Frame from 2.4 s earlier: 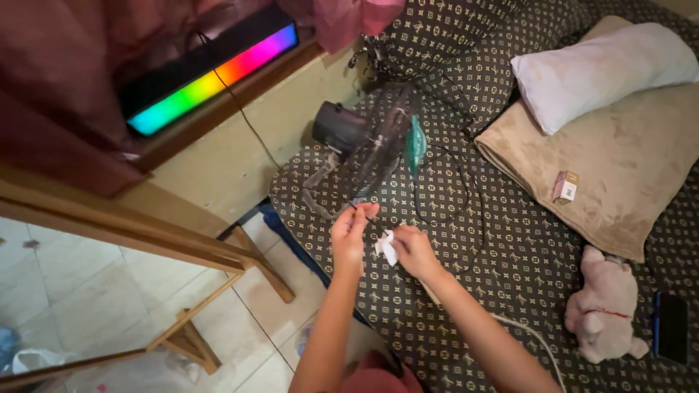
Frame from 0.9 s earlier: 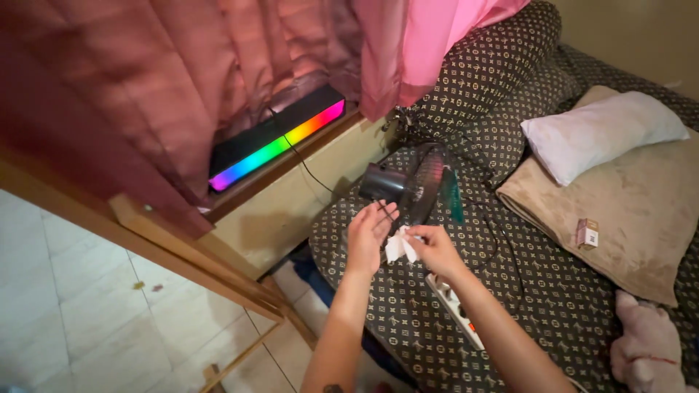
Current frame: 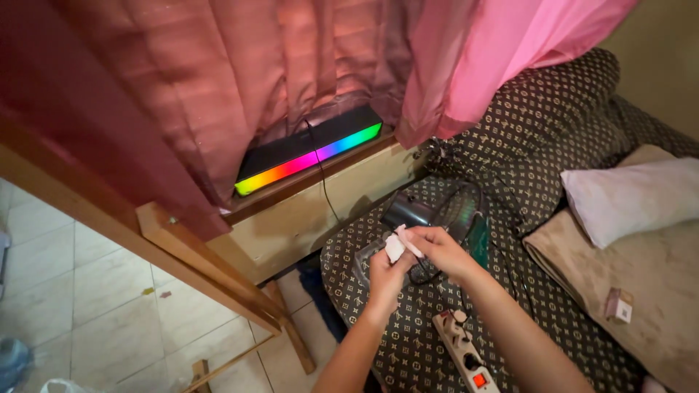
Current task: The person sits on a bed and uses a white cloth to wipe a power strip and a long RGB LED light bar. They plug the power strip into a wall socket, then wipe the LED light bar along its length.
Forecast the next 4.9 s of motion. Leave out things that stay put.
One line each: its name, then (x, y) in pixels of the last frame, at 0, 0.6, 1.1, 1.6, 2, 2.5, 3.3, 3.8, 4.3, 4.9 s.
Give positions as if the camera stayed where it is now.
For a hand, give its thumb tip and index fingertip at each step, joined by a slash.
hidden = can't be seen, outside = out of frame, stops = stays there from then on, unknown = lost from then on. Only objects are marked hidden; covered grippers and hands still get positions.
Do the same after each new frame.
white wipe cloth: (399, 245) (383, 204) (346, 156) (333, 189) (349, 159) (336, 127) (337, 122) (363, 112) (347, 113) (367, 107)
thin black light bar cable: (332, 210) (350, 182) (328, 142) (321, 190) (314, 181) (310, 140) stops
left hand: (412, 253)/(414, 245) (431, 293)/(428, 288) (386, 276)/(389, 274) (328, 167)/(331, 163) (321, 164)/(313, 162) (322, 157)/(279, 141) (320, 150)/(279, 135) (319, 154)/(280, 139) (319, 158)/(286, 135) (317, 160)/(285, 127)
right hand: (406, 241)/(398, 242) (385, 201)/(378, 202) (350, 153)/(344, 153) (335, 183)/(328, 185) (351, 154)/(348, 150) (340, 132)/(338, 118) (339, 136)/(337, 117) (354, 125)/(363, 104) (339, 127)/(345, 107) (362, 118)/(364, 104)

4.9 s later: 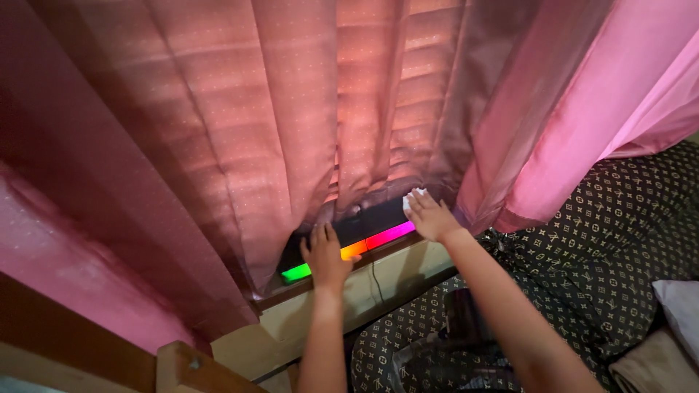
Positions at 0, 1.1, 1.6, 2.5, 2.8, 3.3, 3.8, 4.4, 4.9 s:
white wipe cloth: (413, 200) (381, 209) (369, 214) (349, 224) (298, 246) (293, 249) (336, 229) (350, 222) (365, 219)
left hand: (359, 259)/(326, 223) (367, 254)/(334, 221) (364, 262)/(330, 230) (324, 275)/(284, 260) (322, 270)/(288, 257) (320, 271)/(291, 257) (321, 277)/(284, 263) stops
right hand: (408, 212)/(409, 195) (384, 228)/(378, 210) (380, 225)/(370, 211) (343, 248)/(342, 227) (303, 276)/(297, 254) (293, 278)/(290, 257) (319, 256)/(332, 226) (335, 247)/(344, 221) (353, 244)/(361, 218)

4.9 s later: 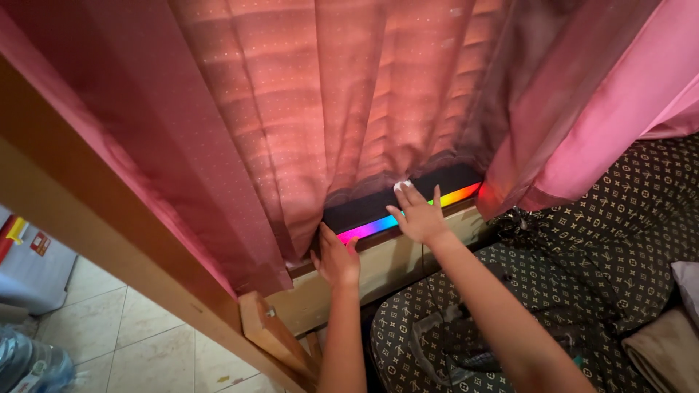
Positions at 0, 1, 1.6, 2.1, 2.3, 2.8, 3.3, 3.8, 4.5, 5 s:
white wipe cloth: (402, 187) (340, 210) (440, 177) (466, 163) (434, 170) (477, 163) (461, 168) (442, 186) (412, 213) (428, 238)
thin black light bar cable: (423, 260) (423, 260) (423, 260) (423, 260) (423, 260) (423, 260) (423, 260) (433, 235) (445, 248) (491, 295)
left hand: (355, 238)/(320, 225) (356, 236)/(322, 222) (399, 220)/(379, 197) (399, 219)/(381, 195) (399, 220)/(383, 195) (398, 221)/(382, 195) (397, 219)/(383, 195) (396, 220)/(381, 195) (393, 222)/(376, 197) (406, 214)/(399, 212)
right hand: (389, 209)/(397, 185) (343, 245)/(338, 216) (440, 198)/(431, 178) (455, 179)/(458, 162) (428, 191)/(429, 174) (459, 177)/(476, 158) (456, 184)/(453, 170) (404, 167)/(414, 168) (421, 212)/(425, 210) (446, 236)/(442, 235)

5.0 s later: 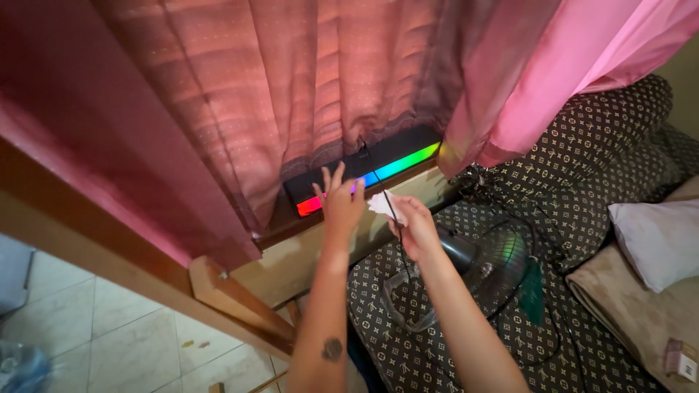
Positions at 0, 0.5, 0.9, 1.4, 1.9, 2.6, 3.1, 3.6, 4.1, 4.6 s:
white wipe cloth: (382, 204) (390, 214) (401, 255) (408, 250) (420, 266) (415, 299) (444, 332) (488, 349) (510, 352) (521, 357)
thin black light bar cable: (399, 229) (398, 221) (393, 222) (406, 226) (399, 221) (389, 237) (392, 256) (379, 271) (384, 287) (367, 313)
left hand: (362, 183)/(357, 181) (387, 183)/(392, 185) (371, 174)/(378, 178) (401, 201)/(411, 209) (416, 232)/(430, 245) (406, 251)/(420, 260) (419, 279)/(436, 286) (403, 280)/(416, 281) (472, 336)/(480, 338) (437, 331)/(444, 331)
right hand: (399, 201)/(396, 201) (395, 206)/(388, 207) (409, 246)/(401, 245) (415, 245)/(404, 244) (425, 256)/(415, 256) (422, 293)/(412, 291) (451, 328)/(449, 319) (496, 352)/(492, 342) (522, 362)/(516, 350) (533, 368)/(526, 356)

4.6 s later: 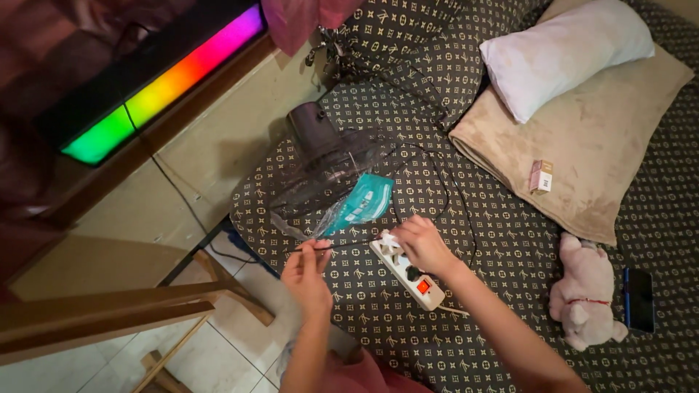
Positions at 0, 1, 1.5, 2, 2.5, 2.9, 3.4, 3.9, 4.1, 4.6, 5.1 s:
white wipe cloth: (389, 236) (401, 244) (408, 256) (405, 249) (434, 157) (445, 177) (515, 239) (466, 168) (469, 167) (507, 195) (402, 166)
thin black light bar cable: (235, 258) (235, 193) stops
black fan power cord: (444, 186) (444, 186) (444, 186) (444, 186) (439, 168) (450, 186) (471, 225) (473, 208) (470, 191) (454, 191) (437, 192)
left hand: (305, 249)/(313, 244) (405, 273)/(380, 229) (407, 271)/(380, 227) (409, 272)/(380, 229) (397, 296)/(374, 255) (428, 246)/(426, 249) (461, 192)/(472, 195) (480, 270)/(478, 267) (467, 254)/(468, 237) (430, 172)/(440, 171) (447, 194)/(451, 193)
right hand: (400, 241)/(393, 234) (406, 244)/(403, 240) (406, 247)/(405, 243) (406, 249)/(403, 243) (441, 156)/(445, 146) (449, 173)/(448, 167) (521, 235)/(509, 225) (461, 156)/(441, 165) (469, 154)/(456, 153) (500, 189)/(493, 186) (404, 160)/(399, 165)

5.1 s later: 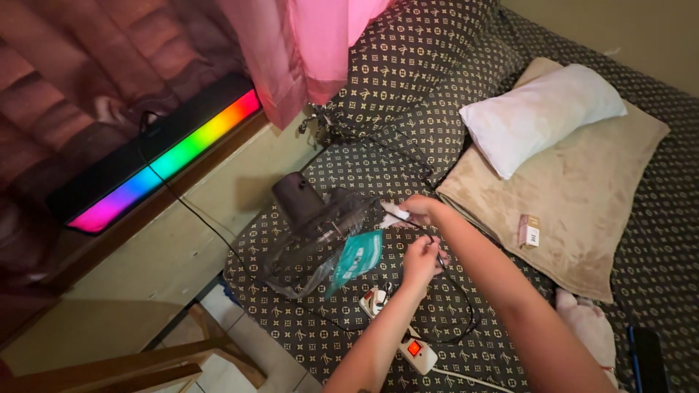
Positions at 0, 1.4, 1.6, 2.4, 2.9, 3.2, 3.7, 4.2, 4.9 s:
white wipe cloth: (394, 215) (454, 223) (454, 239) (470, 281) (479, 290) (485, 306) (501, 289) (463, 325) (486, 257)
black fan power cord: (430, 240) (476, 281) (467, 294) (493, 302) (512, 314) (503, 287) (548, 284) (513, 257) (514, 269)
left hand: (436, 244)/(440, 242) (417, 191)/(440, 204) (412, 184)/(437, 193) (435, 199)/(456, 211) (472, 240)/(488, 256) (431, 168)/(451, 181) (511, 232)/(520, 250) (512, 140)/(526, 160) (491, 245)/(493, 256)
right hand: (397, 209)/(392, 214) (453, 209)/(445, 218) (454, 225)/(441, 229) (471, 272)/(454, 268) (481, 280)/(462, 275) (483, 297)/(468, 296) (507, 281)/(490, 277) (468, 319)/(457, 320) (486, 252)/(479, 241)

